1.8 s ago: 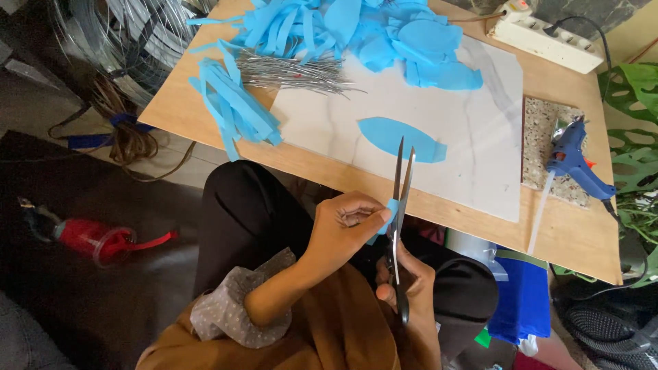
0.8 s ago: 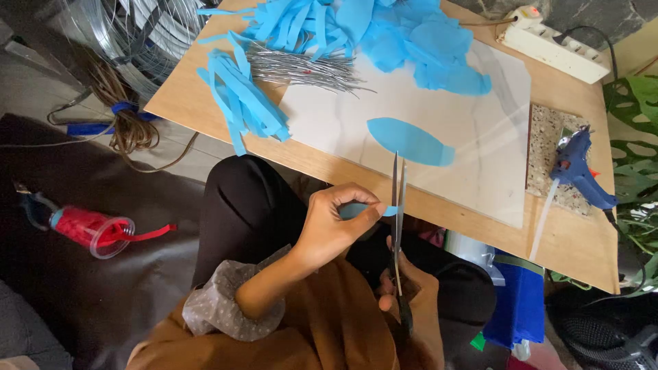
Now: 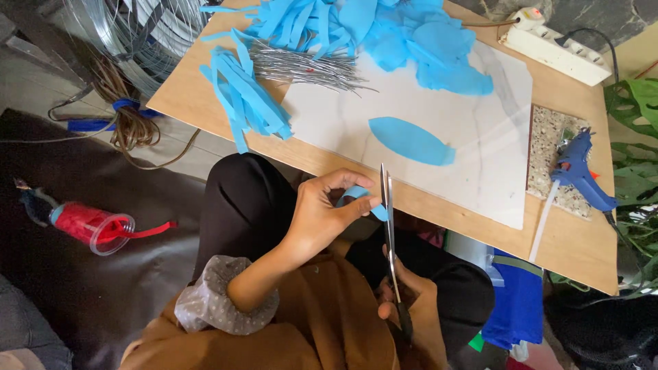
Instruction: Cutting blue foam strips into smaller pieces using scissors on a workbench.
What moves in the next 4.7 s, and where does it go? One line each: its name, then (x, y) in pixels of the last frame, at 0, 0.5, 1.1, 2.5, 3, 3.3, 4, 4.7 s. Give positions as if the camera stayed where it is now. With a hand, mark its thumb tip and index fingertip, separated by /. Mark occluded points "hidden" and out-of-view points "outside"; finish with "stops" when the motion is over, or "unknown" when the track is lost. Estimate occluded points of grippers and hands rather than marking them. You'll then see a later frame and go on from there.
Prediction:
black-handled scissors: (392, 254) (388, 257) (400, 260) (405, 260) (404, 263) (406, 262) (411, 226) (407, 229)
blue foam strip: (363, 196) (361, 200) (320, 180) hidden hidden hidden hidden hidden
left hand: (378, 200)/(370, 189) (370, 197)/(364, 188) (313, 177)/(301, 174) (342, 2)/outside unknown
right hand: (378, 311)/(384, 249) (370, 312)/(383, 252) (386, 312)/(397, 254) (385, 300)/(400, 256) (388, 304)/(397, 258) (389, 305)/(400, 253) (396, 286)/(395, 218) (392, 282)/(383, 233)

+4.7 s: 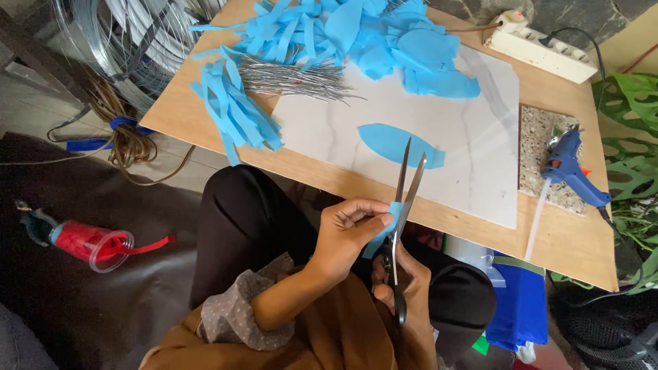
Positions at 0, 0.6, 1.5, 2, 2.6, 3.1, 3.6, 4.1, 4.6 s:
black-handled scissors: (395, 236) (394, 240) (393, 253) (389, 257) (383, 262) (419, 243) (426, 233) stops
blue foam strip: (383, 229) (379, 217) (360, 207) (357, 209) (352, 211) (356, 229) (362, 258) (241, 92) hidden
left hand: (389, 220)/(385, 212) (383, 214)/(381, 209) (376, 205)/(372, 182) (367, 192)/(362, 170) (364, 196)/(358, 168) (354, 213)/(349, 204) (381, 264)/(380, 262) (235, 62)/(222, 67) (279, 10)/(289, 17)
right hand: (380, 291)/(372, 242) (377, 296)/(387, 232) (381, 311)/(388, 247) (375, 315)/(384, 251) (368, 323)/(376, 260) (385, 279)/(412, 229) (388, 257)/(417, 218) (393, 256)/(421, 217) (394, 256)/(421, 218)

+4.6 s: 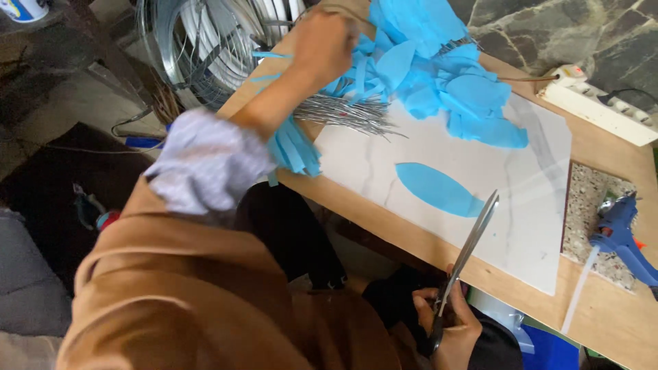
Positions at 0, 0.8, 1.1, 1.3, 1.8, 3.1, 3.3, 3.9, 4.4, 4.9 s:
black-handled scissors: (455, 275) (469, 286) (465, 279) (449, 286) (426, 284) (430, 285) (430, 286) (428, 294) (428, 301) (434, 302)
blue foam strip: hidden hidden (448, 231) (441, 258) (421, 261) (420, 269) (418, 265) (414, 252) (402, 250) (402, 263)
left hand: (334, 44)/(343, 51) (421, 44)/(427, 36) (470, 204)/(467, 201) (446, 251)/(445, 247) (428, 246)/(426, 248) (432, 256)/(431, 257) (428, 255)/(427, 253) (423, 248)/(415, 253) (418, 248)/(412, 251) (423, 264)/(419, 266)
right hand: (416, 298)/(449, 263) (425, 310)/(464, 273) (425, 321)/(453, 263) (416, 336)/(442, 263) (396, 335)/(407, 277) (401, 335)/(416, 272) (400, 339)/(423, 276) (401, 349)/(423, 285) (401, 353)/(420, 291) (414, 364)/(424, 287)

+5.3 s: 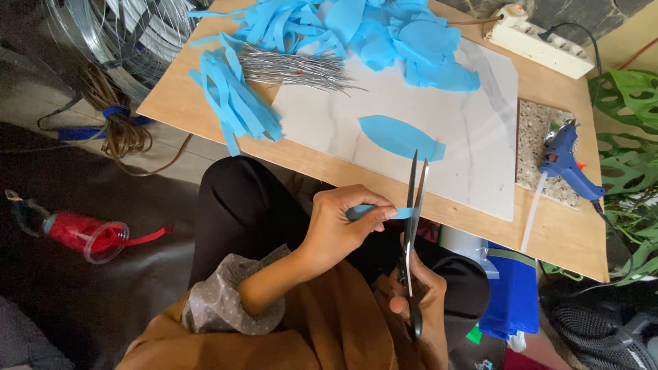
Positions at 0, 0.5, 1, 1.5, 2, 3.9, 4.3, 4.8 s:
black-handled scissors: (408, 247) (403, 250) (391, 255) (393, 257) (396, 259) (428, 235) (434, 231) (406, 225)
blue foam strip: (374, 212) (365, 199) (356, 194) (276, 160) (222, 51) hidden (244, 71) (244, 71)
blue foam strip: hidden hidden hidden hidden hidden hidden (426, 168) (398, 196)
left hand: (392, 210)/(390, 211) (384, 203)/(380, 195) (369, 193)/(365, 185) (272, 154)/(262, 151) (232, 62)/(213, 39) unknown
right hand: (393, 303)/(402, 237) (386, 306)/(396, 241) (374, 311)/(386, 247) (371, 301)/(386, 250) (381, 307)/(392, 249) (405, 291)/(420, 216) (421, 293)/(411, 213) (394, 283)/(394, 212)

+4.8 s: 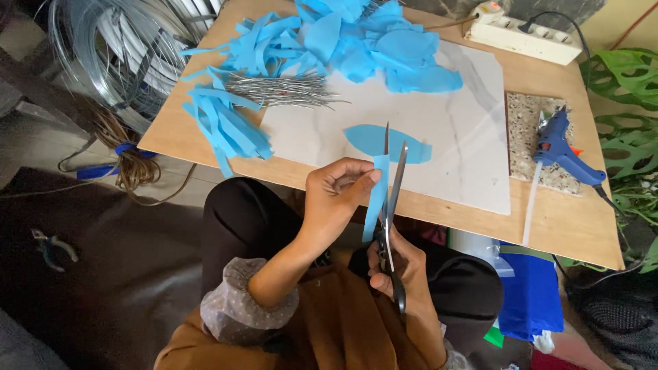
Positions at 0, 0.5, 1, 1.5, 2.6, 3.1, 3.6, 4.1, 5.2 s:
black-handled scissors: (386, 224) (385, 219) (385, 221) (388, 230) (385, 235) (387, 232) (388, 233) (387, 235) (389, 243)
blue foam strip: (376, 197) (379, 201) (378, 204) (384, 216) (380, 213) (381, 224) (381, 224) (379, 224) (364, 205)
left hand: (378, 175)/(376, 172) (379, 179)/(378, 175) (379, 180)/(378, 176) (387, 197)/(387, 194) (381, 198)/(382, 196) (386, 204)/(386, 202) (386, 205)/(385, 202) (384, 204)/(383, 206) (369, 202)/(370, 207)
right hand: (375, 280)/(376, 213) (370, 277)/(370, 214) (367, 279)/(371, 217) (372, 284)/(373, 219) (370, 290)/(368, 229) (374, 290)/(372, 260) (370, 286)/(379, 218) (368, 287)/(374, 227) (372, 296)/(388, 231)

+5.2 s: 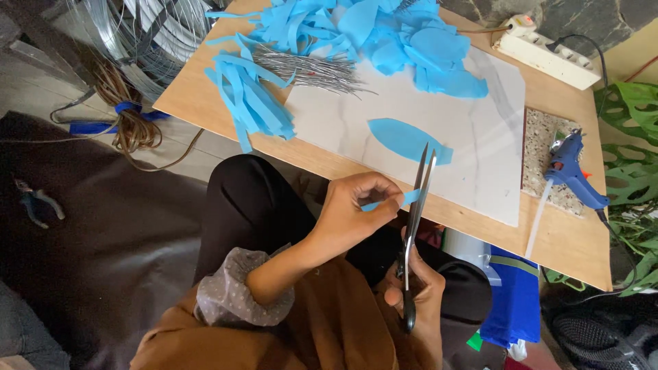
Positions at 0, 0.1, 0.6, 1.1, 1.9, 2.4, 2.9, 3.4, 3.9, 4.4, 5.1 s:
black-handled scissors: (408, 243) (408, 244) (406, 248) (409, 249) (399, 255) (399, 250) (400, 250) (401, 251) (397, 253) (395, 263) (370, 291)
blue foam strip: (393, 201) (390, 201) (379, 198) (388, 204) (368, 186) (362, 194) (364, 193) (380, 191) (380, 184) (362, 185) hidden
left hand: (398, 199)/(399, 205) (396, 199)/(398, 203) (394, 192)/(396, 196) (369, 221)/(360, 215) (392, 207)/(385, 199) (396, 215)/(388, 212) (399, 218)/(390, 214) (395, 215)/(386, 202) (387, 211)/(383, 195) (363, 202)/(360, 185) (287, 116)/(295, 96)
right hand: (388, 294)/(404, 231) (388, 296)/(404, 232) (385, 300)/(400, 240) (392, 301)/(404, 241) (384, 315)/(394, 241) (377, 302)/(389, 233) (381, 301)/(394, 231) (380, 302)/(401, 235) (373, 304)/(394, 240) (377, 319)/(389, 248) (358, 324)/(369, 274)

